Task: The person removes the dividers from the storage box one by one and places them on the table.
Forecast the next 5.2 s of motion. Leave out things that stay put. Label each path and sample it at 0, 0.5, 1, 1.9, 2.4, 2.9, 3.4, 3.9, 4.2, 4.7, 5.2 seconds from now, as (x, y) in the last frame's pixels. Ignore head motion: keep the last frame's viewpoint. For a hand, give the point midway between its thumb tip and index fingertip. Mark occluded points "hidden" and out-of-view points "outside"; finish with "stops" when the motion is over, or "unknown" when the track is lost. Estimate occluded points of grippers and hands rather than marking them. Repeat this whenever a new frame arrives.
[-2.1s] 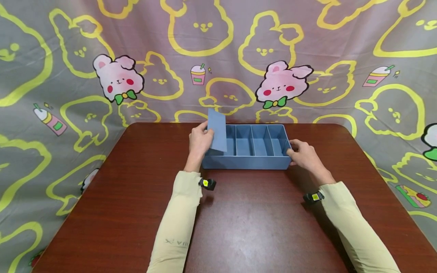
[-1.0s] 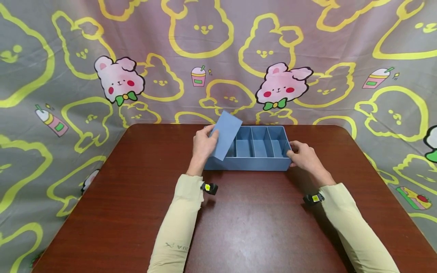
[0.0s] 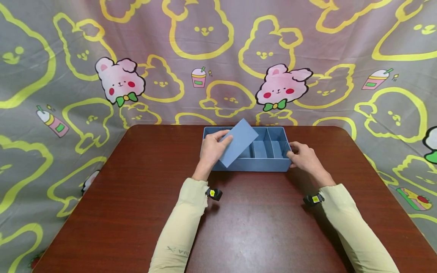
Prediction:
blue plastic divider: (237, 143) (241, 148) (245, 154) (253, 168) (258, 175) (262, 185) (265, 191) (267, 193) (269, 195) stops
left hand: (232, 133) (235, 137) (241, 144) (252, 159) (259, 165) (264, 175) (270, 181) (271, 184) (271, 187) (270, 189) (269, 185)

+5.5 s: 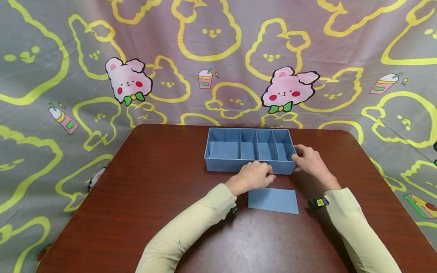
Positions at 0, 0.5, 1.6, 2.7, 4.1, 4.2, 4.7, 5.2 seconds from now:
left hand: (273, 178) (270, 166) (256, 147) (247, 137) (244, 136) (244, 136) (245, 139) (244, 141)

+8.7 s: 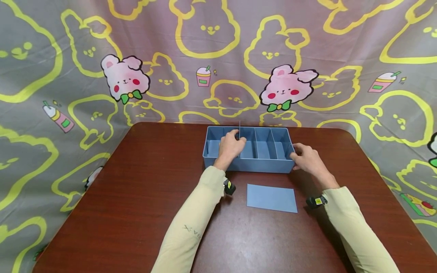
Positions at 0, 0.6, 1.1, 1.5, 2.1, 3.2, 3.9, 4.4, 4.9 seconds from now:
blue plastic divider: (239, 140) (239, 139) (240, 136) (239, 133) (239, 130) (245, 134) (247, 139) (246, 143) (244, 147)
left hand: (241, 133) (241, 130) (242, 129) (241, 126) (240, 122) (239, 126) (242, 130) (241, 133) (240, 139)

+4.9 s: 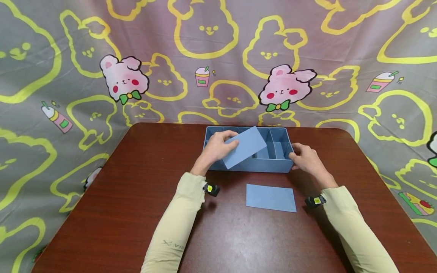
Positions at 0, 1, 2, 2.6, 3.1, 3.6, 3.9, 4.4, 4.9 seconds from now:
blue plastic divider: (243, 147) (241, 158) (237, 168) (233, 174) (228, 176) (220, 177) (216, 178) (216, 184) (217, 189)
left hand: (239, 139) (242, 150) (238, 162) (234, 168) (231, 170) (221, 171) (218, 172) (218, 176) (218, 181)

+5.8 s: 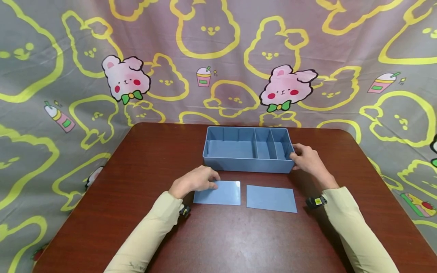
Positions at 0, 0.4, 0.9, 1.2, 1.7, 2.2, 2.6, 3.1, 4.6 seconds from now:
left hand: (218, 185) (218, 187) (218, 187) (220, 185) (228, 178) (239, 165) (247, 156) (251, 148) (257, 135)

